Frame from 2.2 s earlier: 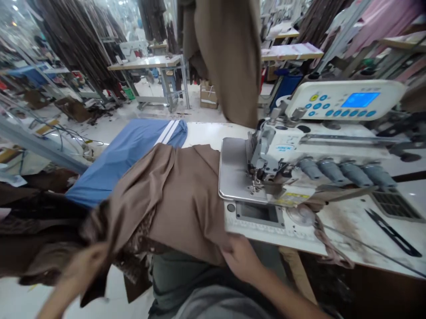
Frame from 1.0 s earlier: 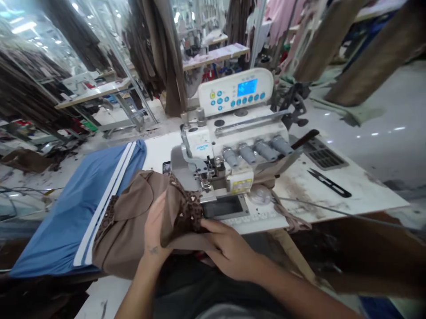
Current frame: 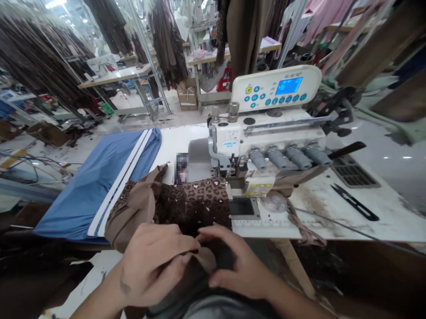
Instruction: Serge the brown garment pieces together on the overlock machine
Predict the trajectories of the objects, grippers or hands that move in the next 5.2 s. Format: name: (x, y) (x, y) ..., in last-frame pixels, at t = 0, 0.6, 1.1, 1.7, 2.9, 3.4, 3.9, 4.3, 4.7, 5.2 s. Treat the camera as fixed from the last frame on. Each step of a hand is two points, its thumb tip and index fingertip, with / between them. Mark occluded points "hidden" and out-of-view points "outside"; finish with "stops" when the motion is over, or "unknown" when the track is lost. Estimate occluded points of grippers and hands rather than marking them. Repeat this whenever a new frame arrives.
brown garment with leopard-print side: (166, 211) (160, 222) (167, 221) (173, 220) (180, 228) (163, 209) (171, 202) (197, 203) (182, 182) (173, 208)
left hand: (179, 252)/(193, 250) (111, 253)/(108, 267) (120, 243)/(121, 240) (125, 249)/(135, 243) (207, 186)/(206, 186) (205, 204)/(220, 190) (215, 196)/(218, 183) (203, 162)/(199, 162) (222, 215)/(223, 192) (143, 241)/(151, 244)
right hand: (214, 281)/(202, 240) (193, 246)/(182, 239) (185, 250)/(181, 244) (184, 268)/(186, 240) (218, 255)/(219, 260) (221, 256)/(222, 268) (229, 245)/(228, 255) (227, 209)/(227, 214) (225, 225)/(232, 241) (219, 238)/(229, 253)

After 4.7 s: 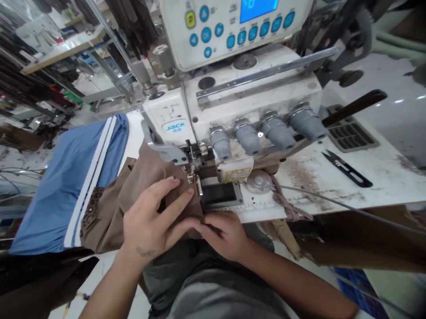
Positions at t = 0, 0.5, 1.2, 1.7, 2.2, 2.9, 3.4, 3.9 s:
brown garment with leopard-print side: (136, 186) (143, 210) (136, 209) (134, 205) (138, 192) (112, 194) (107, 207) (100, 202)
left hand: (192, 215)/(188, 190) (119, 248)/(130, 248) (111, 234)/(118, 219) (100, 232)/(103, 220) unknown
right hand: (197, 225)/(208, 239) (189, 243)/(206, 250) (186, 250)/(210, 262) (188, 235)/(211, 252) (186, 241)/(204, 254) (190, 224)/(212, 240) (189, 215)/(199, 229) (196, 204)/(191, 215)

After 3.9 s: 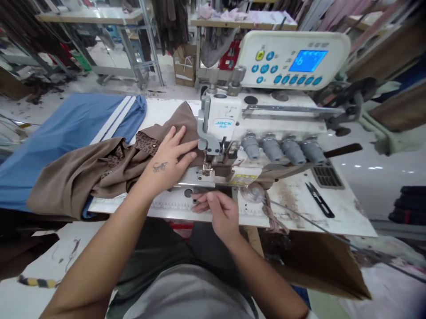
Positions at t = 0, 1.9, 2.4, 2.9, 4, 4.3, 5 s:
brown garment with leopard-print side: (120, 167) (126, 279) (140, 250) (109, 244) (160, 220) (180, 213) (181, 207)
right hand: (208, 192)/(198, 201) (162, 237)/(155, 232) (167, 213)/(155, 212) (165, 212)/(157, 215) (183, 218)/(186, 201) (196, 205)/(194, 212) (195, 212)/(205, 228)

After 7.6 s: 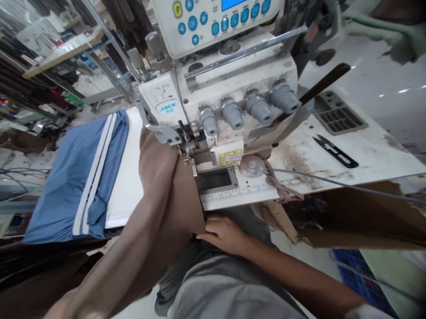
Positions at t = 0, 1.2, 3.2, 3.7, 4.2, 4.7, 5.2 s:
brown garment with leopard-print side: (163, 217) (138, 160) (147, 190) (146, 183) (138, 178) (154, 173) (148, 164)
right hand: (197, 233)/(201, 239) (185, 223)/(188, 231) (186, 215)/(210, 227) (185, 207)/(209, 221) (183, 211)/(206, 226) (183, 218)/(202, 231) (183, 195)/(200, 214)

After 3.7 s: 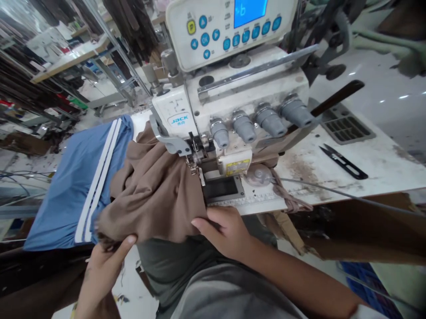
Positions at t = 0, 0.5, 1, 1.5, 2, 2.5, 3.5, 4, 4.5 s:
brown garment with leopard-print side: (153, 193) (146, 189) (161, 183) (156, 175) (143, 167) (145, 165) (146, 170) (137, 158) (134, 149)
right hand: (194, 220)/(218, 234) (192, 225)/(215, 240) (192, 232)/(211, 246) (192, 208)/(209, 227) (197, 208)/(196, 212) (199, 212)/(187, 200) (203, 201)/(194, 196) (198, 195)/(186, 193) (193, 213)/(186, 216)

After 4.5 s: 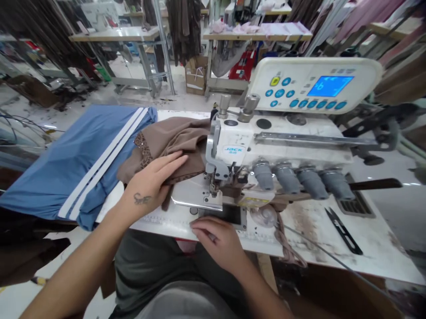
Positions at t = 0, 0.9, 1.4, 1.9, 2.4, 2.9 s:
brown garment with leopard-print side: (166, 149) (182, 303) (130, 294) (184, 237) stops
left hand: (166, 178)/(182, 166) (135, 244)/(138, 239) (135, 205)/(147, 201) (184, 214)/(195, 190) (198, 206)/(203, 204) (197, 194)/(199, 193)

